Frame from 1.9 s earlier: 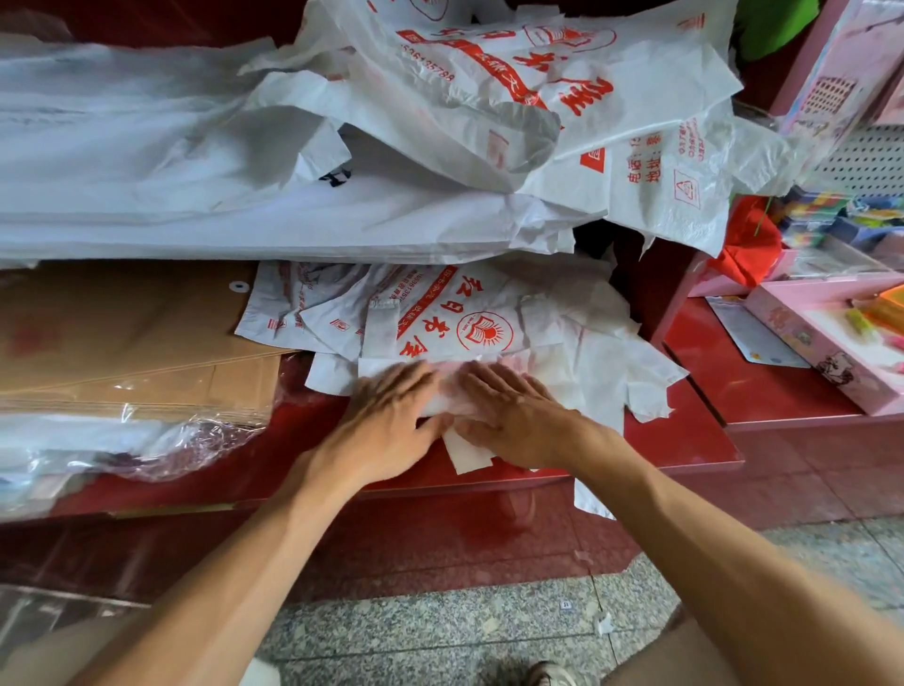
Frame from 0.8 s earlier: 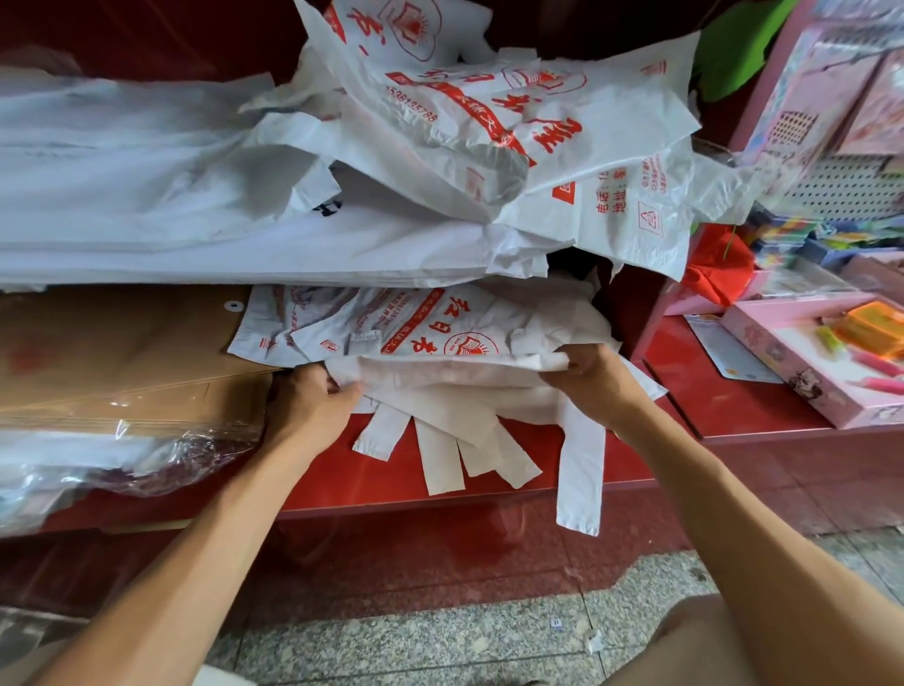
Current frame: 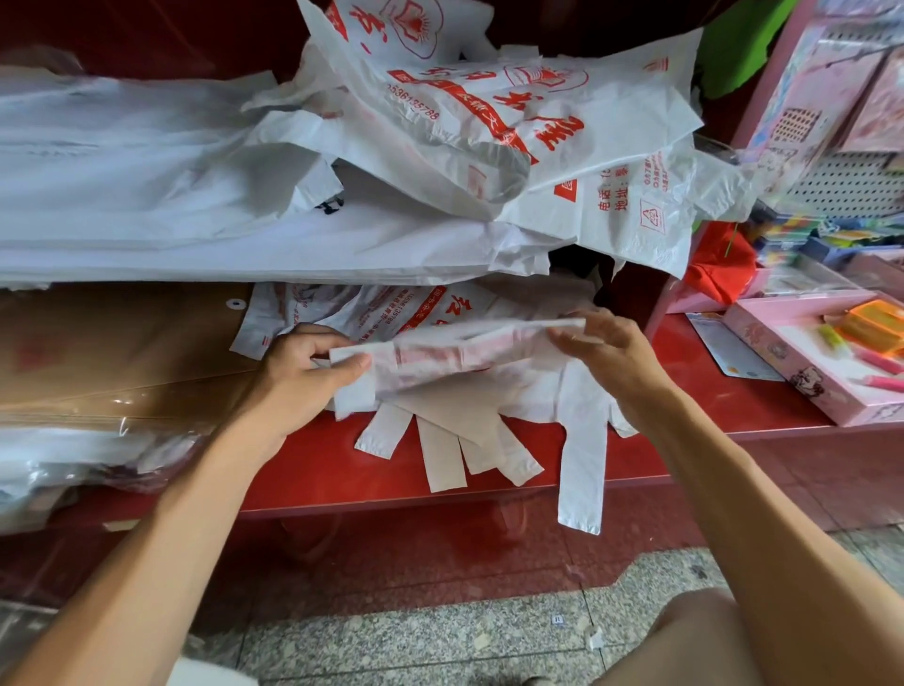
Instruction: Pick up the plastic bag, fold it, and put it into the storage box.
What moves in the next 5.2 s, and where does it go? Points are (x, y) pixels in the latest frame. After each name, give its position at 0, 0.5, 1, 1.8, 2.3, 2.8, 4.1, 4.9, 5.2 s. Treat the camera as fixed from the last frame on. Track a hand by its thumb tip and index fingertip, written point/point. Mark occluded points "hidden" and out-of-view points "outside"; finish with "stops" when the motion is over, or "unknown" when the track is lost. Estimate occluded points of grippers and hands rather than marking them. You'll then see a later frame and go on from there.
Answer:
white plastic bag with red print: (455, 354) (417, 356) (451, 364) (442, 380) (436, 381) (444, 400) (427, 394) outside outside
left hand: (365, 356)/(367, 348) (360, 364)/(359, 363) (434, 388)/(407, 419) (419, 427)/(412, 400) (415, 425)/(417, 412) (424, 417)/(406, 389) (408, 400)/(407, 389) outside outside
right hand: (550, 332)/(544, 328) (529, 359)/(541, 334) (461, 436)/(430, 400) (478, 393)/(488, 409) (468, 434)/(443, 390) (476, 382)/(469, 374) (446, 383)/(461, 380) (88, 421)/(90, 424) outside

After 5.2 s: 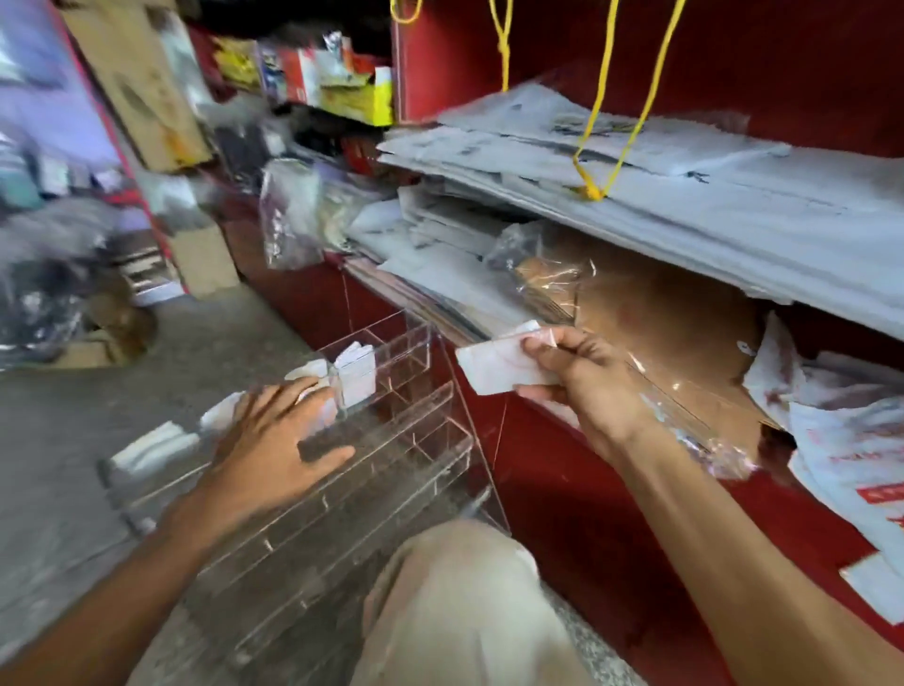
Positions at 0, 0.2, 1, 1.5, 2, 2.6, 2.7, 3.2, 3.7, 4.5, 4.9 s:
white plastic bag with red print: (503, 362) (419, 327) (348, 328) (343, 342) (345, 357) (366, 351) (366, 351) hidden hidden hidden hidden
white plastic bag with red print: (864, 474) (864, 474) (864, 474) (864, 474) (864, 474) (864, 474) (864, 474) (864, 474) outside outside (873, 574)
left hand: (352, 449)/(329, 404) (337, 425)/(307, 363) (367, 398)/(347, 356) (367, 399)/(348, 348) (367, 396)/(347, 347) (548, 436)/(533, 373) (640, 454)/(631, 382) outside outside outside outside
right hand: (521, 345)/(514, 344) (441, 311)/(437, 311) (351, 324)/(346, 330) (354, 337)/(341, 333) (358, 353)/(358, 344) (652, 449)/(663, 393) (749, 484)/(757, 424) outside outside outside outside

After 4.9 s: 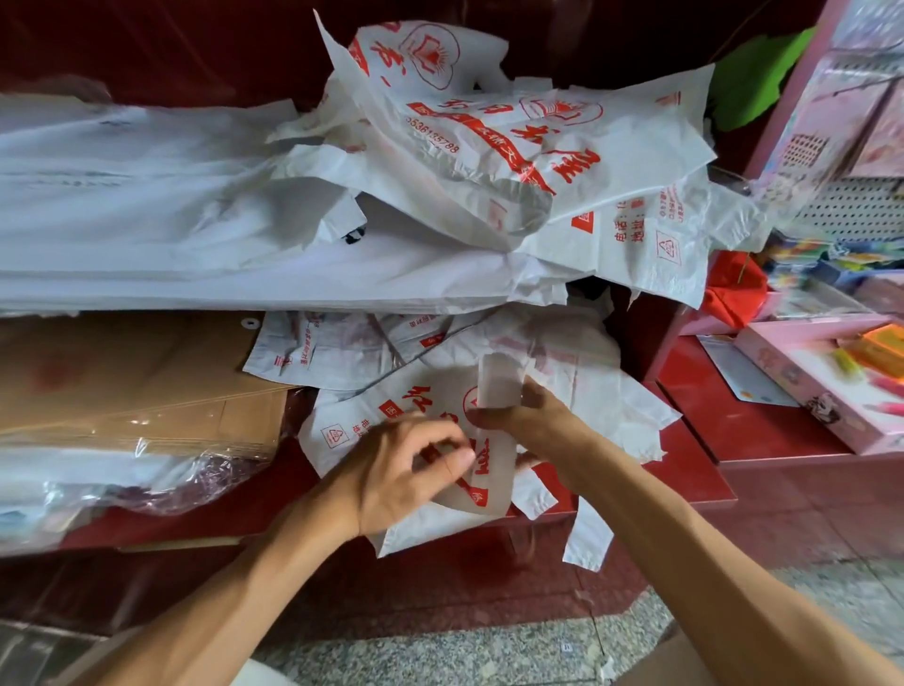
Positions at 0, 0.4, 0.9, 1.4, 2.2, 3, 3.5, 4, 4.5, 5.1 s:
white plastic bag with red print: (438, 431) (475, 410) (479, 422) (480, 424) (439, 402) (464, 427) (466, 423) (475, 418) (467, 413) (470, 405)
left hand: (473, 455)/(471, 459) (418, 447)/(404, 412) (409, 459)/(425, 437) (442, 509)/(432, 436) (416, 435)/(414, 455) (385, 449)/(384, 453) (392, 454)/(368, 456) (420, 442)/(429, 420) (446, 472)/(437, 403) (393, 419)/(400, 413)
right hand: (471, 417)/(483, 397) (555, 393)/(561, 327) (539, 381)/(542, 333) (565, 379)/(573, 334) (471, 487)/(458, 435) (560, 412)/(586, 436) (565, 406)/(575, 424) (559, 407)/(579, 391) (500, 470)/(502, 401) (567, 405)/(567, 412)

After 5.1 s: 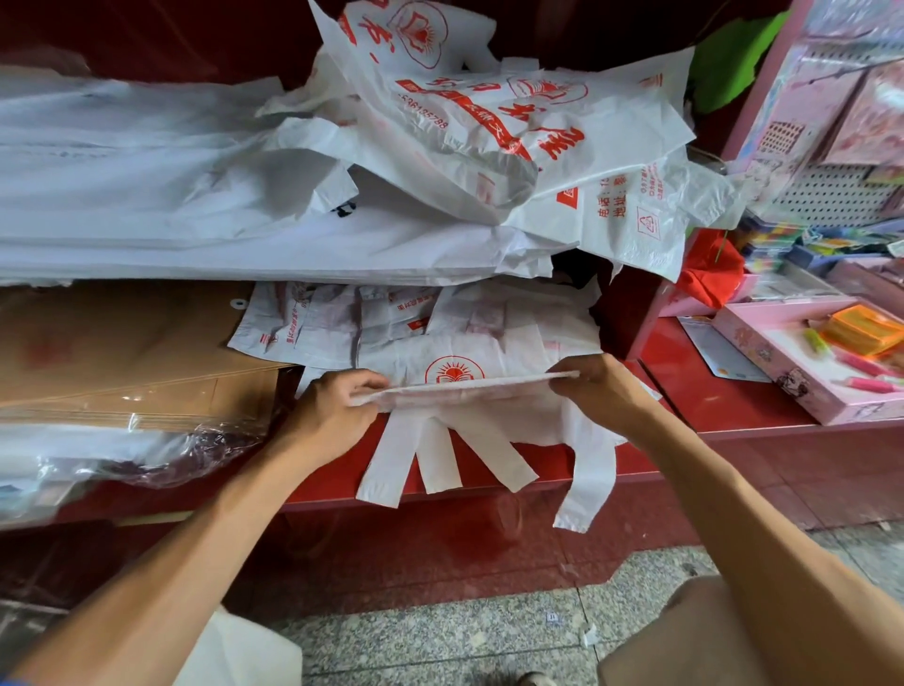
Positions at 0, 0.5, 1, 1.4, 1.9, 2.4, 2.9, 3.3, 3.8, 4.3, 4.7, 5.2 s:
white plastic bag with red print: (459, 382) (463, 403) (468, 408) (475, 410) (457, 373) (453, 379) (478, 377) (460, 391) (445, 371) (468, 386) (459, 395) (460, 396)
left hand: (385, 395)/(391, 389) (371, 412)/(356, 377) (424, 439)/(430, 388) (400, 416)/(418, 380) (383, 376)/(368, 364) (377, 393)/(377, 364) (403, 366)/(393, 365) (378, 345)/(346, 353) (378, 375)/(380, 363) (432, 425)/(438, 419) (440, 420)/(436, 413) (442, 429)/(432, 390)
right hand: (553, 381)/(553, 388) (556, 392)/(558, 386) (548, 400)/(554, 375) (556, 401)/(555, 386) (552, 382)/(553, 364) (548, 383)/(536, 365) (574, 327)/(570, 329) (549, 375)/(541, 355) (556, 353)/(568, 317) (457, 486)/(437, 407) (488, 411)/(501, 427) (489, 418)/(481, 381)

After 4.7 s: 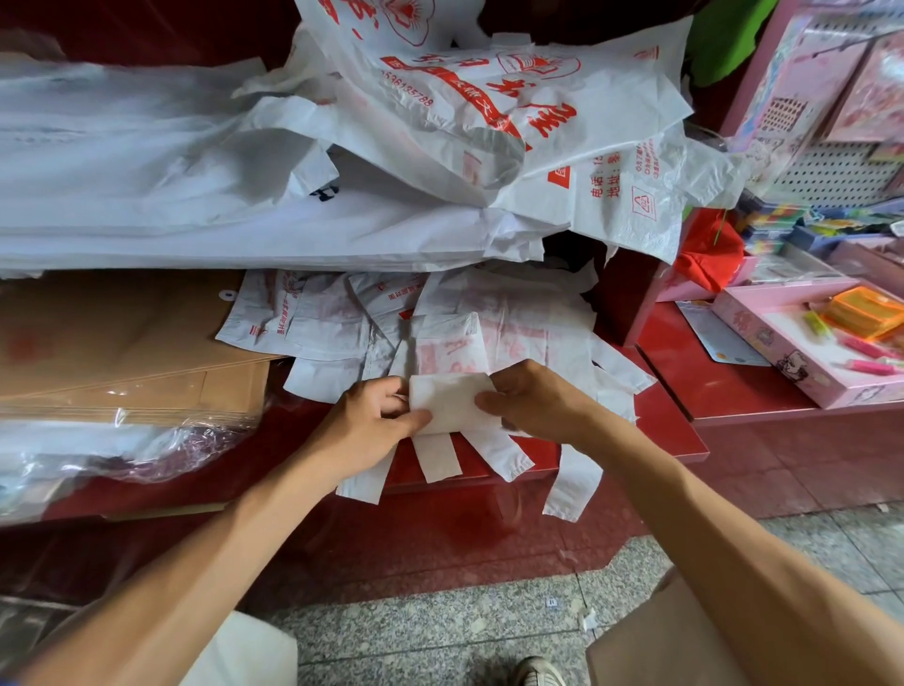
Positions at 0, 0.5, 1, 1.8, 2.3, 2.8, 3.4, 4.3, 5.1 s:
white plastic bag with red print: (452, 385) (453, 386) (453, 394) (452, 383) (447, 390) (443, 393) (448, 385) (444, 374) outside
left hand: (433, 411)/(429, 404) (436, 419)/(426, 380) (456, 444)/(436, 398) (438, 406)/(411, 422) (423, 389)/(386, 428) (468, 437)/(453, 393) (426, 383)/(421, 366) (421, 359)/(427, 355) outside
right hand: (482, 400)/(496, 417) (484, 408)/(475, 370) (479, 433)/(457, 382) (478, 405)/(479, 398) (478, 377)/(474, 387) (461, 406)/(445, 364) (485, 369)/(466, 361) (463, 357)/(460, 331) outside

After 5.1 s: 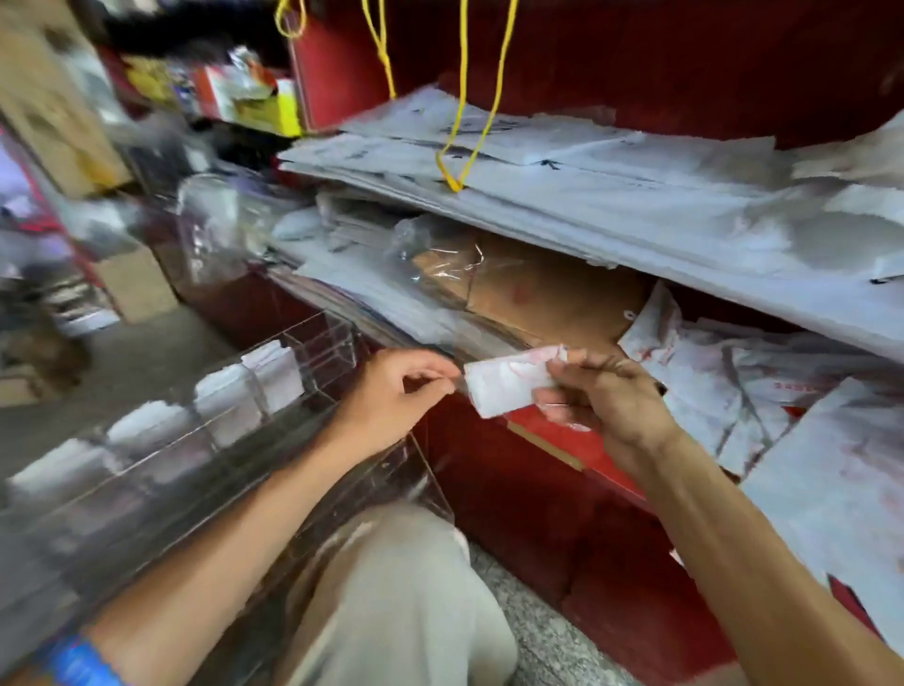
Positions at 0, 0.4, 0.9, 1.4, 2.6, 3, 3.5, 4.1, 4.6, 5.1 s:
white plastic bag with red print: (511, 380) (328, 309) (294, 282) (297, 321) (315, 343) hidden hidden hidden hidden hidden
white plastic bag with red print: (845, 488) (845, 488) (845, 488) (845, 488) (845, 488) (845, 488) (833, 511) (816, 525) (804, 518) (823, 468)
left hand: (437, 390)/(448, 371) (267, 430)/(255, 398) (309, 383)/(290, 327) (312, 380)/(284, 325) (418, 417)/(427, 361) (638, 470)/(685, 411) (783, 497)/(768, 472) (800, 460)/(788, 450) (793, 438)/(832, 455) (801, 398)/(800, 407)
right hand: (537, 364)/(534, 362) (375, 295)/(371, 292) (335, 272)/(324, 272) (311, 307)/(305, 312) (556, 446)/(576, 383) outside outside outside outside outside

